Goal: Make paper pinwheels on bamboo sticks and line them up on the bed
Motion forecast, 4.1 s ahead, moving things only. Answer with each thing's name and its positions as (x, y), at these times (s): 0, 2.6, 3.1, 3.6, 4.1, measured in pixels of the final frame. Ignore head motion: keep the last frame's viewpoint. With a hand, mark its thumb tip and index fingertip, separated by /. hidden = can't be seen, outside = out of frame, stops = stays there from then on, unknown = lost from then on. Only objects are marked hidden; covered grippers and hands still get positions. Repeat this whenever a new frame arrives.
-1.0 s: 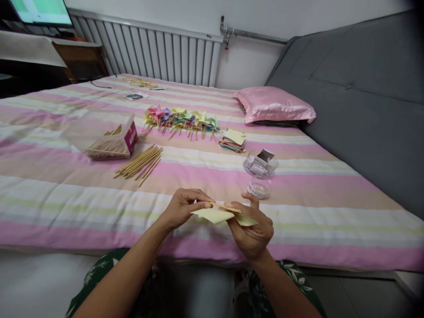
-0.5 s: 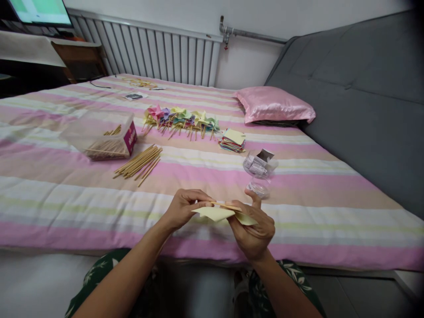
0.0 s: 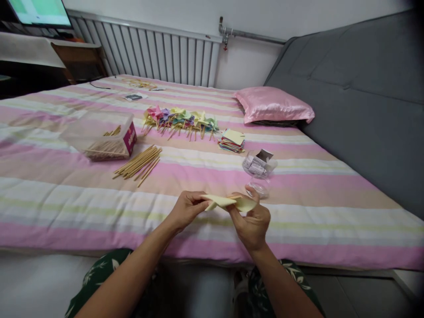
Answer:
yellow paper pinwheel on a bamboo stick: (227, 202) (186, 164) (206, 164) (212, 162) (213, 166)
left hand: (215, 205)/(218, 204) (188, 193)/(189, 189) (202, 192)/(202, 189) (205, 189)/(205, 188) (208, 191)/(207, 190)
right hand: (227, 201)/(228, 200) (259, 192)/(263, 165) (230, 163)/(229, 157) (224, 172)/(225, 169) (220, 179)/(221, 175)

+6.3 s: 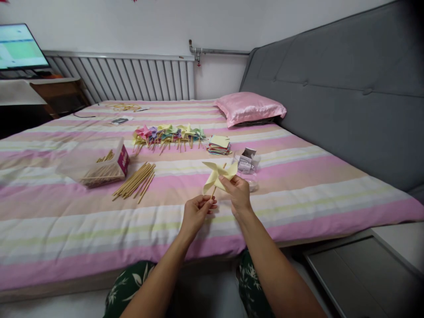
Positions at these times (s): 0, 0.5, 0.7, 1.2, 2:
yellow paper pinwheel on a bamboo stick: (219, 175) (220, 175) (223, 174) (217, 170) (181, 164)
left hand: (216, 199)/(215, 199) (216, 199)/(215, 198) (214, 199)/(214, 200) (209, 197)/(210, 199) (185, 189)/(186, 192)
right hand: (219, 176)/(220, 173) (221, 176)/(221, 174) (222, 175)/(223, 173) (230, 170)/(225, 171) (216, 181)/(215, 184)

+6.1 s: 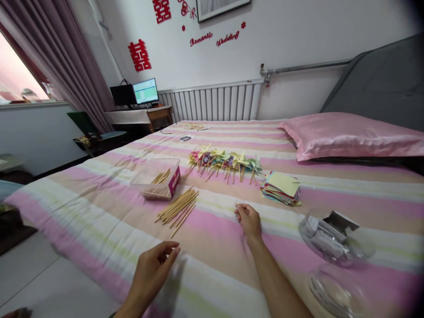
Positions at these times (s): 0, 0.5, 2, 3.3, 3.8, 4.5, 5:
thin bunch of paper squares, yellow on top: (283, 183) (283, 183) (279, 176) (297, 162) (307, 161) (271, 214) (277, 214)
left hand: (181, 247)/(182, 245) (205, 265)/(206, 260) (206, 236)/(207, 236) (205, 236)/(207, 237) (203, 242)/(206, 238) (200, 242)/(203, 239) (200, 240)/(203, 238)
right hand: (238, 204)/(237, 208) (242, 246)/(239, 243) (275, 181)/(282, 178) (307, 172)/(305, 169) (325, 174)/(323, 170) (260, 217)/(264, 212) (250, 194)/(259, 189)

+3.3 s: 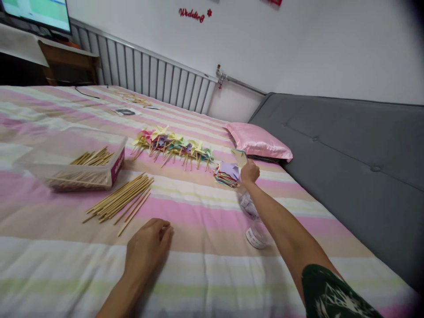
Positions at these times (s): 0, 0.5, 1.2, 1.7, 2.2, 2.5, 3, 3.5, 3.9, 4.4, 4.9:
thin bunch of paper squares, yellow on top: (240, 158) (250, 157) (221, 199) stops
purple paper square: (229, 169) (229, 169) (229, 169) (226, 176) (200, 212) (199, 273) (202, 260) (221, 286) (214, 287) (207, 277) (208, 282)
left hand: (169, 228)/(169, 229) (169, 234)/(170, 230) (166, 235)/(167, 231) (165, 233)/(166, 231) (162, 232)/(164, 228) (159, 243)/(161, 235) (193, 256)/(188, 227) (220, 271)/(220, 270) (216, 270)/(211, 274) (208, 261)/(205, 263) (209, 263)/(207, 266)
right hand: (250, 164)/(247, 162) (265, 165)/(262, 162) (218, 201)/(220, 196) (208, 183)/(215, 178) (210, 247)/(203, 223) (242, 294)/(239, 294) (212, 253)/(209, 249) (228, 258)/(222, 248) (231, 255)/(223, 243) (230, 275)/(223, 264) (229, 284)/(221, 286)

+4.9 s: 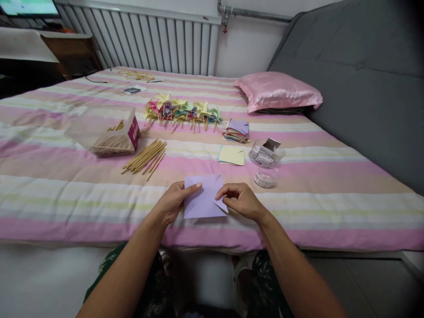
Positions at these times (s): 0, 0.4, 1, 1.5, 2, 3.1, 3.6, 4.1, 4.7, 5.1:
purple paper square: (204, 196) (214, 211) (198, 188) (204, 194) (205, 195) (209, 198) (210, 199) (209, 200) (210, 192) (216, 195)
left hand: (203, 184)/(205, 189) (203, 186)/(208, 197) (198, 182)/(198, 184) (203, 188)/(205, 190) (206, 191)/(208, 194) (211, 197)/(212, 197) (213, 197)/(212, 195) (213, 198)/(211, 196) (213, 190)/(210, 188) (208, 185)/(207, 192)
right hand: (224, 201)/(216, 201) (230, 204)/(229, 203) (230, 181)/(226, 174) (217, 205)/(213, 202) (213, 202)/(214, 203) (214, 196)/(221, 200) (215, 198)/(221, 201) (214, 199)/(220, 202) (215, 189)/(216, 192) (218, 190)/(220, 191)

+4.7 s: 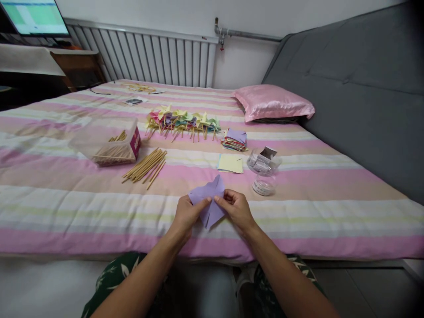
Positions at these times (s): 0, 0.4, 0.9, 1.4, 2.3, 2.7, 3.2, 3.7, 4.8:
purple paper square: (211, 201) (216, 204) (213, 208) (214, 211) (199, 196) (203, 203) (206, 201) (209, 201) (211, 199)
left hand: (214, 199)/(210, 196) (208, 193)/(208, 201) (216, 205)/(212, 208) (215, 207)/(212, 208) (197, 192)/(197, 192) (203, 199)/(203, 198) (208, 198)/(206, 199) (211, 198)/(209, 199) (211, 196)/(210, 197)
right hand: (215, 198)/(217, 200) (219, 198)/(220, 200) (214, 204)/(215, 205) (217, 201)/(216, 202) (217, 213)/(209, 204) (211, 216)/(207, 213) (211, 203)/(213, 210) (214, 200)/(216, 208) (215, 200)/(227, 189)

